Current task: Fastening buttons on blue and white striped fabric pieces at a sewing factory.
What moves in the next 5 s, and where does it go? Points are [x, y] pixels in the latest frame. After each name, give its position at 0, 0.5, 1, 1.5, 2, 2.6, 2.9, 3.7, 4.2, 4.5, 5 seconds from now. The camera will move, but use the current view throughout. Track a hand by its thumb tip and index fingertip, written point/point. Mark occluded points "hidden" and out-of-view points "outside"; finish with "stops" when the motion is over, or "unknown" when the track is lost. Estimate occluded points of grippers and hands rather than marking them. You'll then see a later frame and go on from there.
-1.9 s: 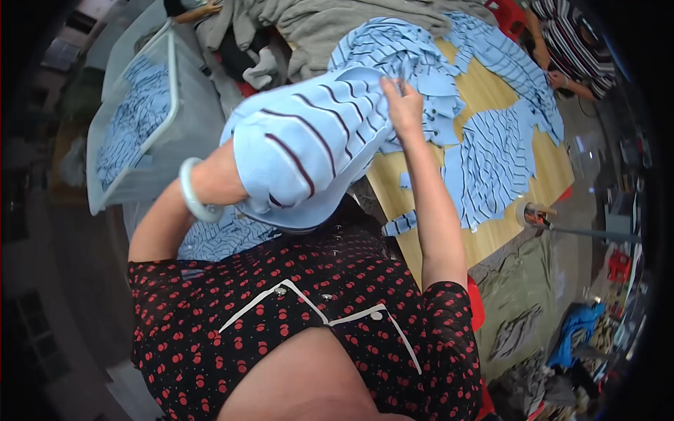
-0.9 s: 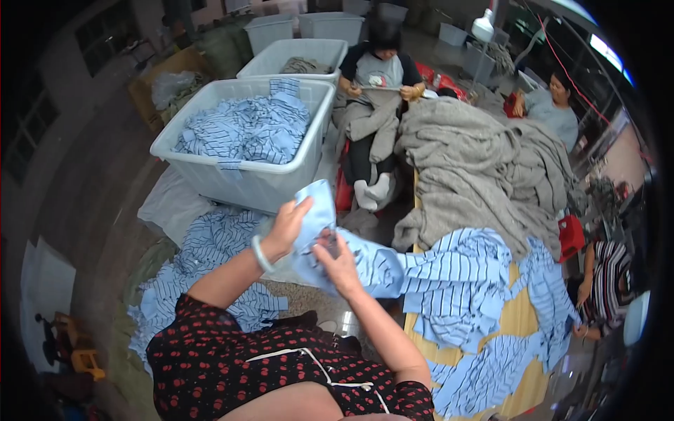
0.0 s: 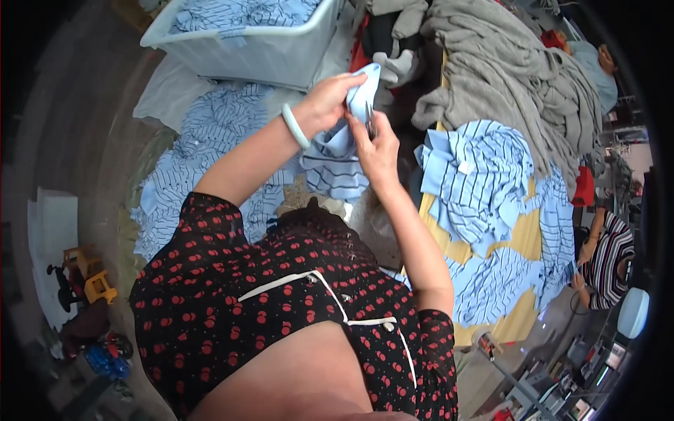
blue striped polo shirt: [339, 147] [367, 138] [382, 124] [375, 92] [385, 133] [396, 136] [436, 168] [482, 351] [474, 293] stops
blue striped polo shirt: [476, 181] [476, 181] [476, 181] [476, 181] [476, 181] [476, 181] [476, 181] [476, 181] [476, 181] [476, 181] [526, 206]
small metal thread snips: [372, 124] [413, 107] [473, 77] hidden hidden [496, 146] [491, 179] hidden hidden [483, 243] [479, 243]
left hand: [364, 76]/[369, 80] [353, 77]/[354, 82] [343, 105]/[348, 97] [288, 144]/[291, 142] [320, 96]/[328, 94] [420, 88]/[422, 92] [486, 134]/[497, 150] [443, 175]/[438, 179] [496, 183]/[496, 177] [495, 207]/[496, 208] [497, 178]/[506, 184]
right hand: [354, 122]/[362, 115] [395, 114]/[393, 119] [439, 83]/[443, 82] [399, 189]/[393, 182] [421, 165]/[422, 155] [471, 146]/[467, 135] [469, 189]/[461, 167] [571, 387]/[573, 385] [495, 274]/[498, 276] [477, 238]/[483, 237] [478, 238]/[481, 240]

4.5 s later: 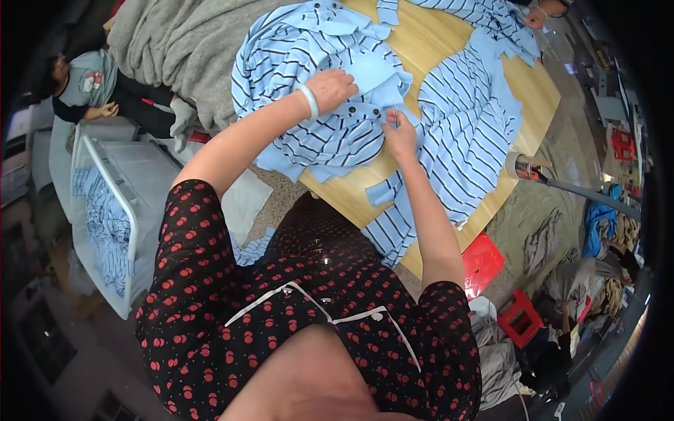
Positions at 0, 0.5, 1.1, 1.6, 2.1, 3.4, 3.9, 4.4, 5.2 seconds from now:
blue striped polo shirt: [326, 116] [324, 111] [294, 68] [321, 101] [320, 108] [323, 107] [323, 112] [322, 108] [324, 117]
small metal thread snips: [395, 119] [391, 125] [494, 70] [398, 113] [352, 125] hidden [394, 65] [385, 81] [371, 105]
left hand: [343, 96]/[347, 94] [308, 75]/[322, 63] [266, 0]/outside [253, 125]/[257, 115] [354, 75]/[375, 78] [282, 96]/[295, 89] [332, 89]/[347, 77] [338, 81]/[349, 84] [342, 85]/[350, 91]
right hand: [383, 125]/[388, 113] [383, 125]/[388, 120] [463, 57]/[470, 53] [375, 118]/[375, 113] [329, 123]/[335, 124] [406, 86]/[431, 70] [365, 73]/[377, 60] [387, 82]/[400, 78] [358, 108]/[370, 97]

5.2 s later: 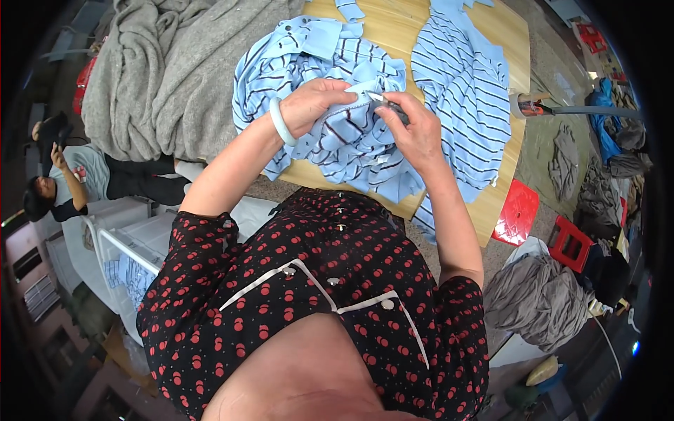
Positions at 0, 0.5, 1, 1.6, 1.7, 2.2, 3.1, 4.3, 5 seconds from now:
small metal thread snips: [390, 107] [383, 109] [392, 99] [401, 91] [396, 93] [376, 104] [383, 97] [378, 103] [376, 104]
right hand: [379, 114]/[385, 99] [376, 117]/[383, 103] [380, 116]/[386, 103] [387, 95]/[392, 85] [387, 102]/[390, 90] [369, 113]/[376, 96] [366, 105]/[376, 83] [371, 111]/[379, 93] [367, 113]/[374, 97]

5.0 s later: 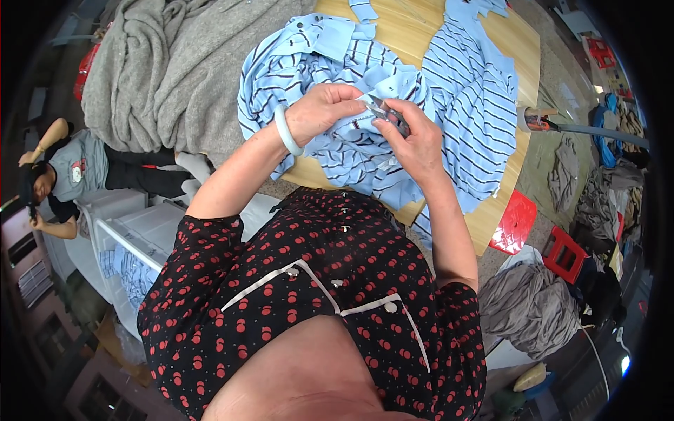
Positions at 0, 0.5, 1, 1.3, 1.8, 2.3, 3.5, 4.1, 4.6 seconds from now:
small metal thread snips: [390, 115] [396, 116] [399, 105] [414, 95] [394, 107] [392, 111] [398, 103] [391, 99] [419, 67]
left hand: [364, 107]/[370, 109] [362, 106]/[369, 109] [377, 105]/[384, 109] [364, 109]/[374, 117] [367, 100]/[376, 101] [367, 98]/[376, 99] [367, 93]/[371, 96] [370, 96]/[373, 99] [377, 109]/[374, 87]
right hand: [379, 123]/[388, 107] [385, 123]/[393, 107] [382, 109]/[391, 89] [397, 97]/[405, 82] [384, 116]/[393, 100] [386, 120]/[393, 107] [394, 108]/[403, 91] [390, 109]/[399, 95] [408, 72]/[416, 66]

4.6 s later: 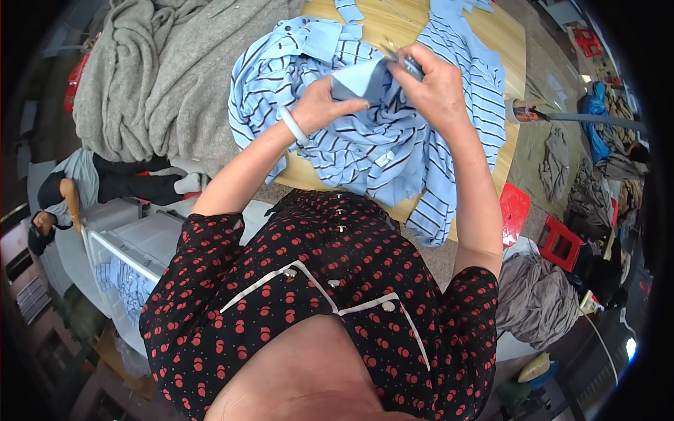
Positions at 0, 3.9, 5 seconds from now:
blue striped polo shirt: [369, 137] [522, 375] [465, 112]
right hand: [395, 69]/[403, 63] [561, 406]/[576, 405] [421, 114]/[423, 111]

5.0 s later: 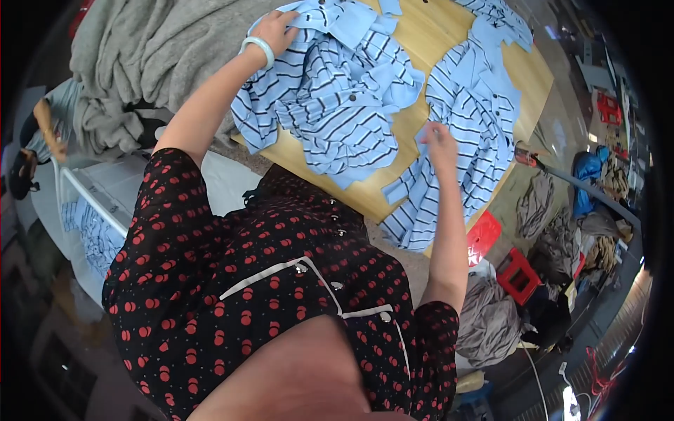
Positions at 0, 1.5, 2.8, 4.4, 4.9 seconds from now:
blue striped polo shirt: [342, 121] [465, 131] [357, 99] [359, 121] [370, 114]
small metal thread snips: hidden [552, 192] [394, 124] [415, 116] [433, 102]
left hand: [295, 27]/[293, 18] [411, 128]/[429, 107] [324, 90]/[324, 87] [383, 103]/[386, 110] [375, 116]/[381, 120]
right hand: [429, 130]/[430, 127] [604, 180]/[594, 159] [385, 119]/[399, 110] [394, 120]/[409, 99] [412, 104]/[424, 89]

